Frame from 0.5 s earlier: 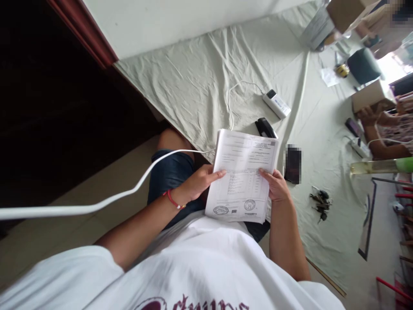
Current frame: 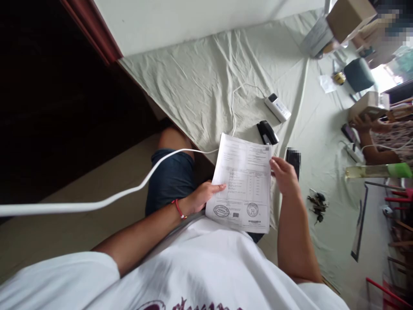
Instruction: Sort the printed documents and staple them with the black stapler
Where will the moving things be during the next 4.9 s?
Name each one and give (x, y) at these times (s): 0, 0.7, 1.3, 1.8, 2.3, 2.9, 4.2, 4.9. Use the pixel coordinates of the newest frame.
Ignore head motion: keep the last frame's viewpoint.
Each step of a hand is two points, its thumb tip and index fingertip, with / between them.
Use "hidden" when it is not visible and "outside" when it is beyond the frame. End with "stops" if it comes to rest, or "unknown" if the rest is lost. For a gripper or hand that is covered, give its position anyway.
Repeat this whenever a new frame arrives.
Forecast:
stack of printed documents: (241, 183) (247, 196) (247, 194) (247, 193) (251, 195) (244, 193) (247, 192) (251, 192)
black stapler: (267, 133) (254, 132) (249, 132) (248, 133) (247, 135) (251, 127) stops
left hand: (228, 186)/(231, 189) (238, 194)/(239, 197) (236, 193)/(238, 196) (237, 191)/(240, 193) (238, 192)/(239, 194) (231, 199)/(233, 201) (232, 194)/(229, 196) (227, 186)/(224, 186)
right hand: (268, 159)/(266, 159) (250, 127)/(258, 129) (254, 116)/(259, 122) (241, 112)/(242, 111) (246, 119)/(242, 116) unknown

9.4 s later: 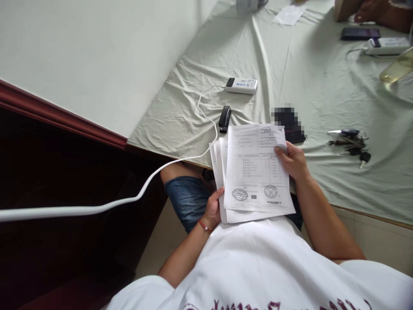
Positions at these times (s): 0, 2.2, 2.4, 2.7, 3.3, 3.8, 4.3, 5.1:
left hand: (224, 188)/(233, 184) (227, 189)/(234, 185) (226, 189)/(234, 186) (226, 189)/(234, 186) (228, 191)/(233, 189) (227, 191)/(232, 190) (237, 199)/(235, 188) (236, 197)/(234, 194)
right hand: (275, 148)/(273, 149) (274, 149)/(273, 150) (274, 150)/(273, 151) (273, 150)/(272, 150) (275, 149)/(275, 149) (275, 150)/(278, 155) (269, 152)/(272, 150) (269, 153)/(271, 154)

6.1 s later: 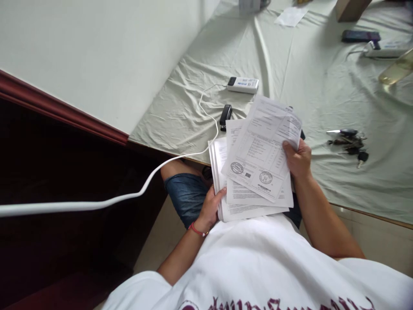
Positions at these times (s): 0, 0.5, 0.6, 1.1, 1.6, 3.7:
left hand: (229, 189)/(227, 182) (233, 196)/(233, 194) (233, 196)/(233, 194) (227, 195)/(229, 188) (204, 214)/(207, 208) (195, 230)/(191, 223)

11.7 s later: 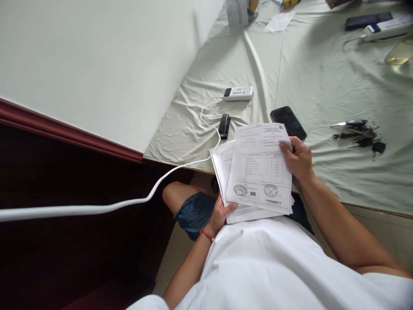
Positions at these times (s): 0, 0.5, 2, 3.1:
stack of printed documents: (256, 171) (250, 176) (263, 143) (247, 135)
left hand: (238, 204)/(235, 189) (221, 185)/(227, 184) (235, 148)/(239, 142) (223, 154)/(220, 144)
right hand: (281, 144)/(281, 144) (258, 147)/(266, 153) (277, 132)/(275, 132) (256, 142)/(251, 129)

